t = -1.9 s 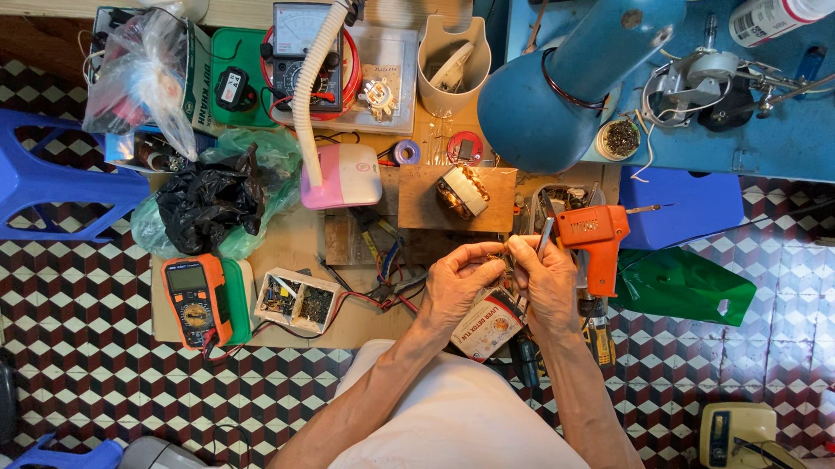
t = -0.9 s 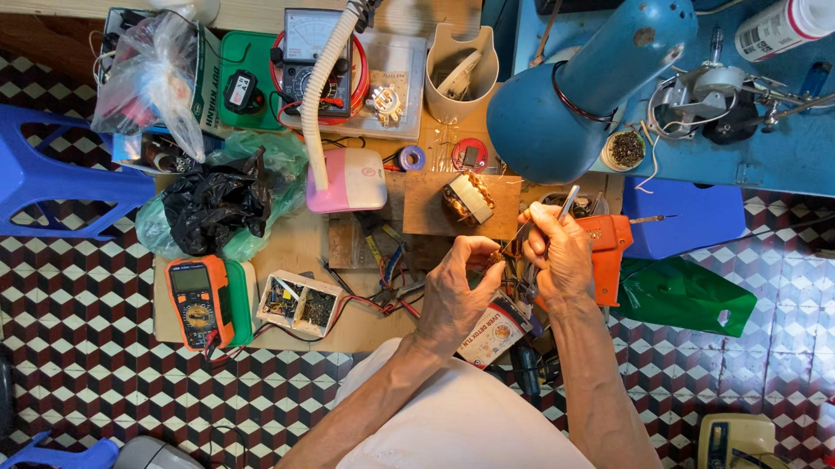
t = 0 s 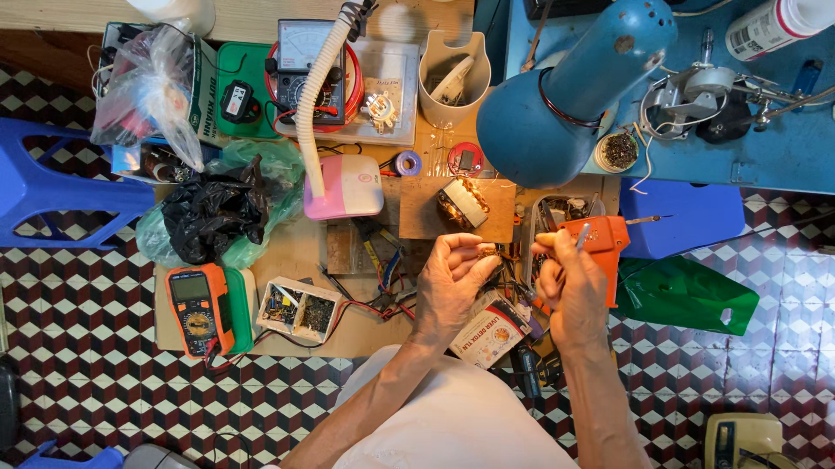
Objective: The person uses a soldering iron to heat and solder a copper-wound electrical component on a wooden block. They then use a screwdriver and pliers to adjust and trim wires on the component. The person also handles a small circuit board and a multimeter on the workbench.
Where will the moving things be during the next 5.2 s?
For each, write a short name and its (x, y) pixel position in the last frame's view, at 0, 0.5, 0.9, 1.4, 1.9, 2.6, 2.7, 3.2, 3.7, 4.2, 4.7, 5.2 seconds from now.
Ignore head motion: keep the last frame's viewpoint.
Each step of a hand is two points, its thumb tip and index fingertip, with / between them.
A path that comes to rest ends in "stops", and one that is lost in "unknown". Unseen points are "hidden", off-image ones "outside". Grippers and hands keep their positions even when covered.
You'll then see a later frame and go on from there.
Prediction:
metal tweezers: (579, 242) (544, 249) (532, 254) (533, 250) (544, 229) (568, 271) (547, 274) (537, 267) (561, 239) (574, 217) (558, 236) (533, 224)
small bundle of copper wire: (500, 259) (503, 261) (499, 267) (499, 267) (497, 271) (476, 265) (480, 265) (489, 274) (477, 278) (485, 280) (482, 284) (486, 271)
left hand: (490, 259)/(479, 241) (499, 267)/(496, 243) (496, 269)/(492, 266) (494, 272)/(487, 266) (487, 269)/(488, 267) (483, 267)/(475, 254) (487, 268)/(476, 252) (490, 281)/(481, 266) (481, 282)/(472, 271) (478, 273)/(483, 269) (480, 270)/(483, 270) (484, 270)/(481, 269)
right hand: (565, 239)/(542, 241) (514, 254)/(509, 253) (506, 257)/(507, 261) (511, 248)/(512, 252) (517, 236)/(515, 239) (553, 266)/(541, 258) (527, 276)/(519, 263) (508, 267)/(503, 266) (529, 243)/(528, 243) (542, 219)/(544, 220) (538, 239)/(527, 229) (517, 230)/(513, 238)

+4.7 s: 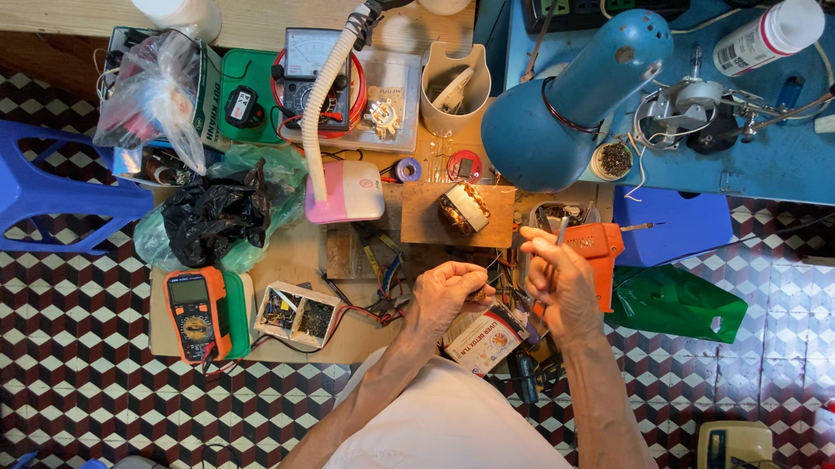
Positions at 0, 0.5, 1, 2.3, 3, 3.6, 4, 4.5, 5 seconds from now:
metal tweezers: (560, 238) (537, 228) (542, 227) (626, 263) (415, 293) (363, 290) (349, 294) stops
small bundle of copper wire: (483, 288) (487, 276) (486, 272) (430, 298) (320, 336) (309, 359) (309, 357) (320, 361) (356, 358)
left hand: (481, 274)/(484, 275) (485, 274)/(482, 273) (484, 274)/(480, 273) (450, 290)/(448, 289) (315, 320)/(321, 319) (303, 342)/(310, 337) (307, 337)/(315, 333) (313, 346)/(322, 342) (351, 346)/(359, 341)
right hand: (538, 244)/(526, 234) (517, 235)/(513, 244) (523, 233)/(519, 240) (599, 260)/(592, 264) (424, 310)/(423, 301) (384, 320)/(393, 300) (435, 322)/(433, 325) (415, 329)/(419, 336) (450, 362)/(456, 351)

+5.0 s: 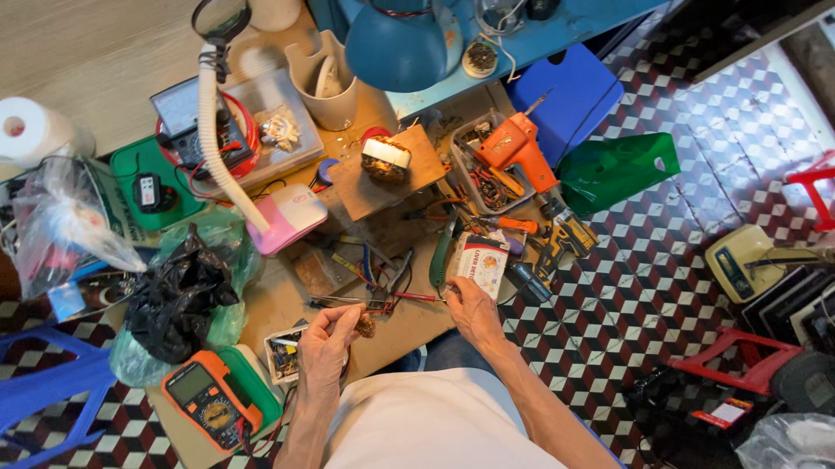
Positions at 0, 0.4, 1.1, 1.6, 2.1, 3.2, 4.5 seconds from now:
small bundle of copper wire: (363, 323) (376, 300) (378, 321) (408, 247) (402, 153) (385, 153) (395, 166)
green-handled utility knife: (442, 254) (442, 254) (442, 254) (435, 245) (497, 199) (475, 167) (460, 186)
left hand: (351, 312)/(358, 309) (367, 282)/(372, 281) (359, 307)/(362, 306) (394, 226)/(396, 230) (409, 138)/(399, 145) (396, 140)/(396, 149) (407, 153)/(404, 158)
right hand: (451, 294)/(451, 283) (512, 273)/(515, 284) (414, 236)/(421, 234) (423, 230)/(437, 236) (495, 162)/(475, 163) (469, 106)/(441, 124) (438, 143)/(411, 144)

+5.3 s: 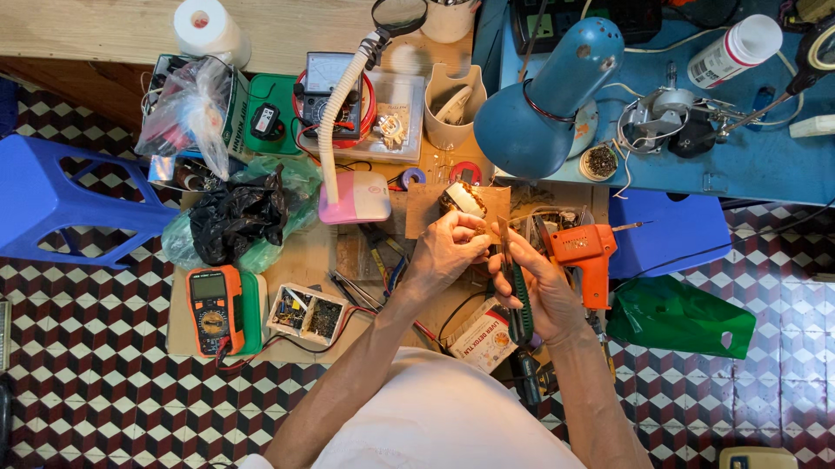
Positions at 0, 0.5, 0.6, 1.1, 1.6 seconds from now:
right hand: (518, 247)/(494, 227) (508, 256)/(494, 232) (509, 256)/(495, 232) (505, 262)/(491, 234) (503, 265)/(493, 237)

